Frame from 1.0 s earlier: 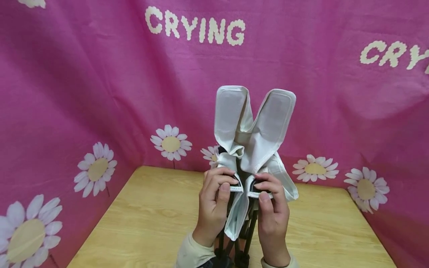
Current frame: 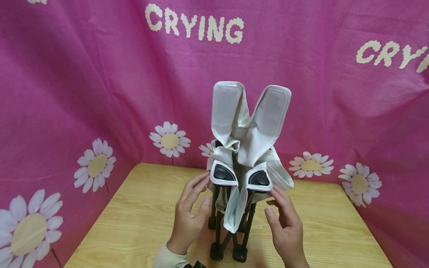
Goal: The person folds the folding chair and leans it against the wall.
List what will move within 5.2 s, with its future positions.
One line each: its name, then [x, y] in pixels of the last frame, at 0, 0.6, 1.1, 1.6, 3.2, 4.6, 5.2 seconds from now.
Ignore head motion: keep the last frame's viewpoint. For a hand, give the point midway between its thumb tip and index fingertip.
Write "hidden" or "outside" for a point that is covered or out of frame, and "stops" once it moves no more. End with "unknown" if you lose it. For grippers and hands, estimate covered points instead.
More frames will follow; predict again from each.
left hand: [212, 184] [212, 201] [217, 218] [219, 227] [222, 237] [220, 245] [220, 243]
right hand: [269, 196] [264, 211] [255, 221] [250, 228] [243, 241] [241, 246] [242, 247]

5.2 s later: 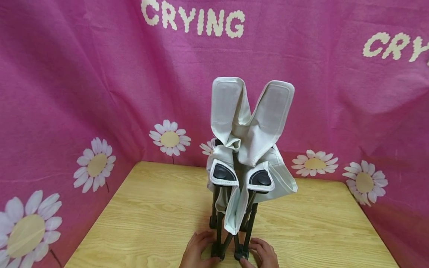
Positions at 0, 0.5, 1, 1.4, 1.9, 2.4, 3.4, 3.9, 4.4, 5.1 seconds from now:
white fabric folding chair with black legs: [243, 168] [243, 167] [240, 164] [241, 163] [243, 159] [243, 157] [243, 153] [243, 152] [242, 150] [241, 147]
left hand: [221, 243] [222, 242] [222, 239] [223, 237] [223, 233] [223, 231] [224, 225] [224, 222] [224, 219] [225, 216]
right hand: [244, 247] [244, 244] [243, 242] [243, 240] [244, 236] [245, 233] [245, 228] [245, 226] [245, 222] [245, 219]

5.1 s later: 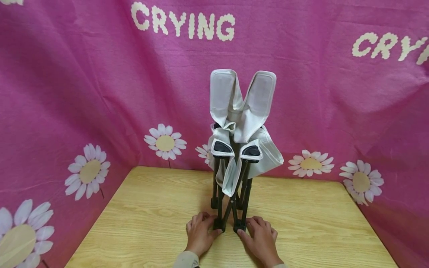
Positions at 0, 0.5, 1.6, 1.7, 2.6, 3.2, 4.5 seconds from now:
white fabric folding chair with black legs: [237, 149] [236, 148] [237, 144] [237, 144] [237, 141] [237, 138] [237, 134]
left hand: [222, 219] [222, 217] [222, 211] [222, 211] [222, 206] [223, 203] [224, 198]
right hand: [243, 221] [242, 219] [242, 213] [242, 213] [242, 209] [242, 206] [242, 201]

